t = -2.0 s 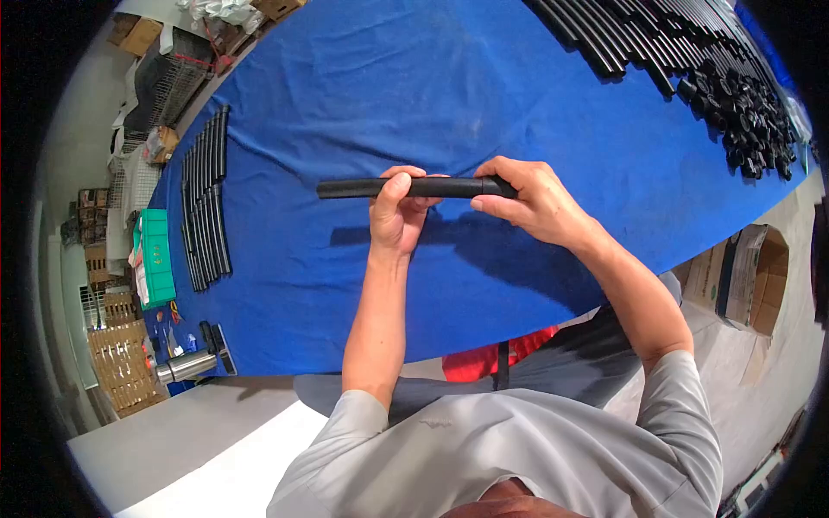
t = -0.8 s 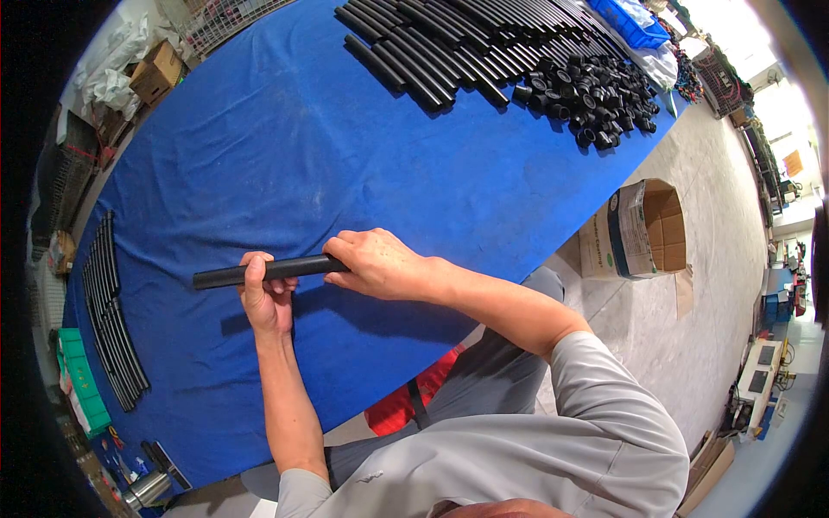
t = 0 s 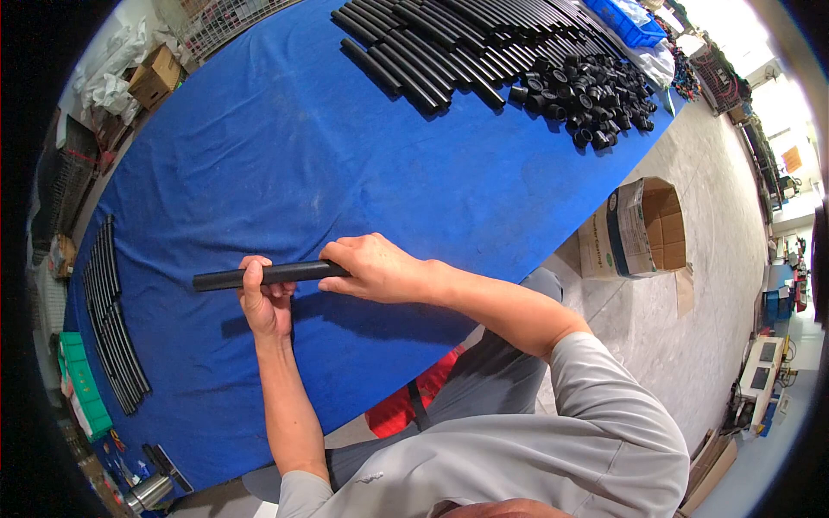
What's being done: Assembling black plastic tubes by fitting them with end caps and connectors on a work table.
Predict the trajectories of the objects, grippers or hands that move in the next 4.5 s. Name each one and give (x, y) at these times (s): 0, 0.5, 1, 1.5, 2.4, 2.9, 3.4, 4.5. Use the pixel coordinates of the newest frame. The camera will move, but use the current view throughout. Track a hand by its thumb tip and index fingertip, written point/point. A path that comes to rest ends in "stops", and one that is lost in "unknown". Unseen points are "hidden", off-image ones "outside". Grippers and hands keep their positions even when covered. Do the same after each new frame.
black plastic tube: (272, 273) (271, 271) (269, 272) (272, 273) (304, 265) (238, 255) (96, 322) (98, 330)
black plastic end cap: (345, 268) (346, 263) (337, 267) (342, 270) (367, 252) (278, 208) (89, 291) (90, 298)
left hand: (250, 261)/(263, 263) (251, 259)/(264, 262) (252, 257)/(266, 262) (251, 259)/(265, 262) (278, 258)/(239, 231) (229, 290)/(219, 273) (104, 344)/(99, 347) (110, 343)/(97, 353)
right hand: (325, 288)/(329, 261) (325, 283)/(324, 249) (328, 288)/(329, 257) (330, 289)/(339, 270) (353, 268)/(363, 253) (361, 237)/(350, 207) (384, 239)/(370, 203) (394, 236)/(383, 200)

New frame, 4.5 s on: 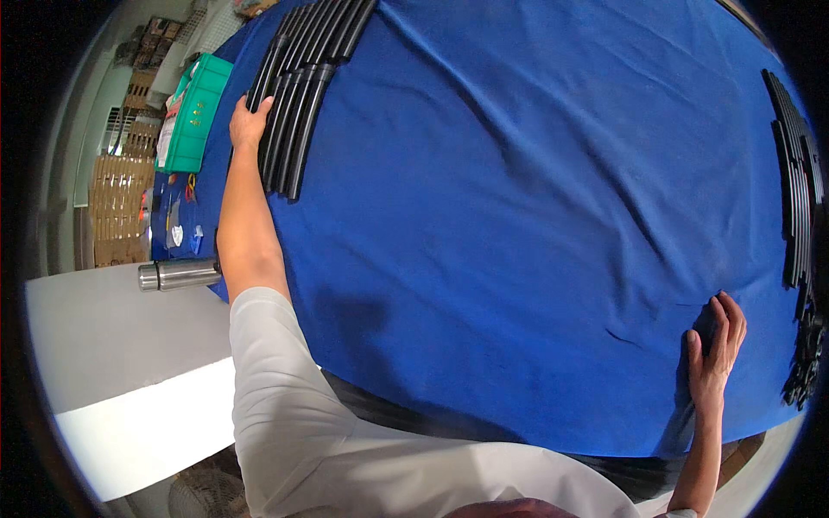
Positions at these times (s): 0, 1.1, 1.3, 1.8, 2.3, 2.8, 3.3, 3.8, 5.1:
black plastic tube: hidden hidden hidden hidden hidden hidden (799, 175) (774, 140) (692, 258)
black plastic tube: hidden hidden hidden hidden hidden hidden hidden (797, 175) (794, 243)
left hand: (271, 97)/(242, 96) (699, 195)/(690, 170) (692, 188)/(683, 170) (696, 199)/(684, 180) (702, 219)/(692, 204) (706, 224)/(696, 212) (710, 228)/(699, 217) (707, 215)/(693, 208) (716, 282)/(715, 247)
right hand: (694, 330)/(716, 299) (678, 304)/(695, 285) (681, 305)/(697, 285) (796, 218)/(801, 218) (799, 200)/(806, 199) (803, 203)/(811, 213) (800, 204)/(805, 205) (775, 203)/(782, 208) (805, 314)/(812, 307)

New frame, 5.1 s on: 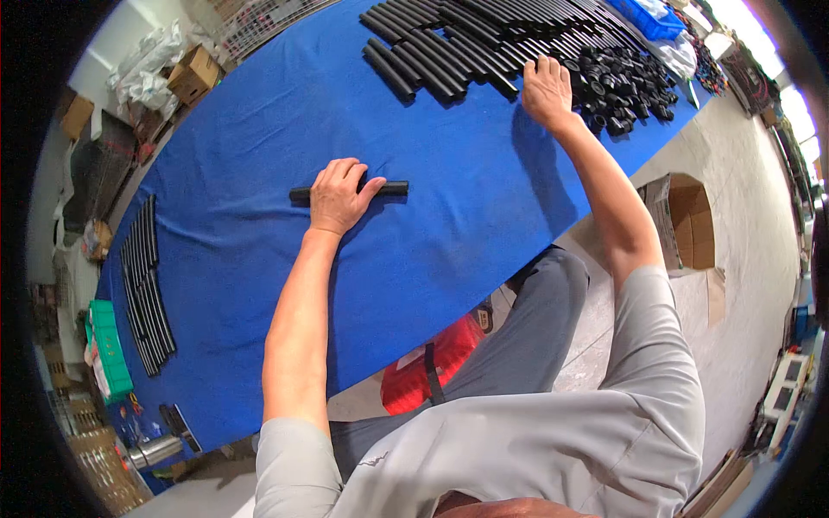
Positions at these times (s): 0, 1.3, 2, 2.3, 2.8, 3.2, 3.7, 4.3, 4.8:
black plastic tube: (348, 192) (339, 199) (316, 290) (317, 337) (326, 320) (322, 319) (273, 328) (323, 327) (331, 303)
black plastic end cap: hidden (435, 177) (432, 172) (425, 161) stops
left hand: (382, 179)/(363, 167) (372, 203)/(359, 178) (330, 289)/(312, 269) (339, 333)/(308, 311) (343, 320)/(316, 299) (334, 336)/(317, 322) (229, 372)/(207, 350) (348, 330)/(314, 302) (360, 327)/(311, 292)
right hand: (529, 78)/(531, 67) (420, 183)/(435, 168) (423, 179)/(432, 146) (368, 246)/(364, 225) (340, 331)/(311, 301) (336, 315)/(326, 296) (335, 288)/(331, 286) (340, 314)/(321, 301) (339, 291)/(334, 280)

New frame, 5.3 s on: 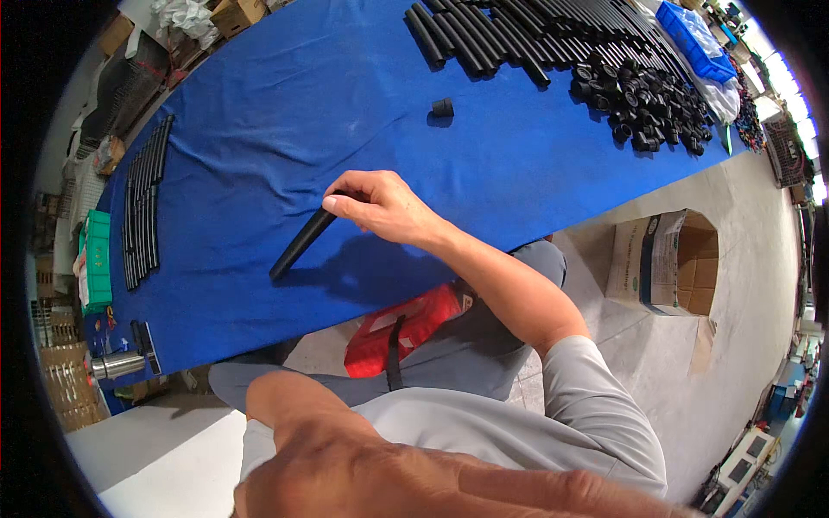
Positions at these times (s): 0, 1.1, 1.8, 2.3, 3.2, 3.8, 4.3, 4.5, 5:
black plastic tube: (310, 232) (303, 191) (243, 245) (242, 242) (256, 221) (303, 153) (303, 176) stops
black plastic end cap: (442, 109) (452, 107) (321, 219) (333, 221) (339, 220) (361, 155) (349, 167) stops
left hand: (180, 468)/outside (266, 197)/(287, 189) (233, 244)/(248, 230) (252, 230)/(244, 214) (281, 211)/(273, 200) (279, 138)/(298, 139) (271, 150)/(284, 171) (276, 146)/(288, 169) (280, 143)/(290, 166)
right hand: (327, 201)/(329, 201) (450, 110)/(450, 77) (334, 239)/(319, 215) (335, 239)/(327, 212) (338, 233)/(340, 212) (360, 172)/(369, 155) (360, 189)/(367, 170) stops

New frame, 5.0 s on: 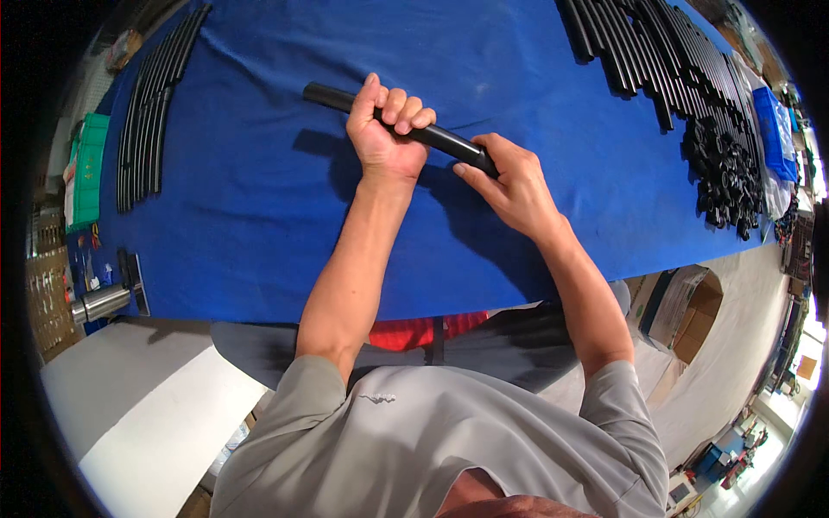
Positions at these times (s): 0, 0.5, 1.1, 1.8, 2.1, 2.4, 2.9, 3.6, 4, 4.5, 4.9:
black plastic tube: (398, 120) (385, 122) (373, 129) (372, 131) (376, 130) (371, 135) (394, 112) stops
black plastic end cap: (488, 162) (447, 154) (434, 160) (463, 166) (468, 169) (458, 171) (483, 153) (488, 160) (489, 158) (481, 163) (480, 159)
left hand: (369, 74)/(376, 108) (341, 73)/(342, 104) (337, 80)/(337, 116) (336, 87)/(346, 119) (337, 85)/(350, 120) (337, 88)/(346, 121) (393, 82)/(404, 95) (414, 99)/(415, 113) stops
right hand: (462, 169)/(475, 150) (432, 163)/(455, 151) (422, 170)/(434, 158) (436, 196)/(448, 141) (439, 186)/(442, 162) (434, 177)/(444, 170) (463, 159)/(473, 133) (464, 163)/(476, 145) (463, 162)/(475, 148) (457, 169)/(471, 141) (457, 165)/(473, 143)

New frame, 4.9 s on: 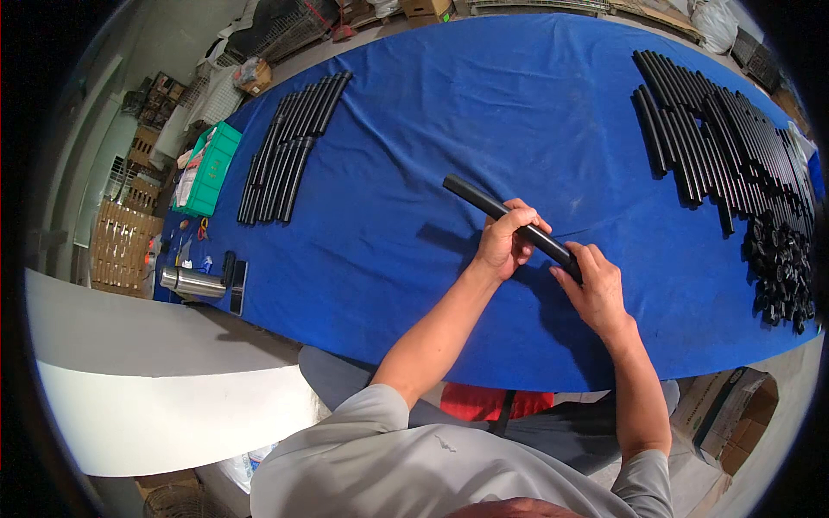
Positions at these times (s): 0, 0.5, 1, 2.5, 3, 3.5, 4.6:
black plastic end cap: (573, 264) (579, 270) (580, 269) (558, 259) (564, 261) (555, 260) (562, 264)
left hand: (530, 209)/(529, 220) (529, 209)/(529, 220) (530, 210)/(529, 221) (506, 199)/(511, 213) stops
right hand: (554, 267)/(569, 250) (559, 266)/(570, 250) (558, 268)/(567, 255) (543, 264)/(558, 248) (542, 262)/(557, 251) (542, 262)/(548, 258) (542, 264)/(550, 249)

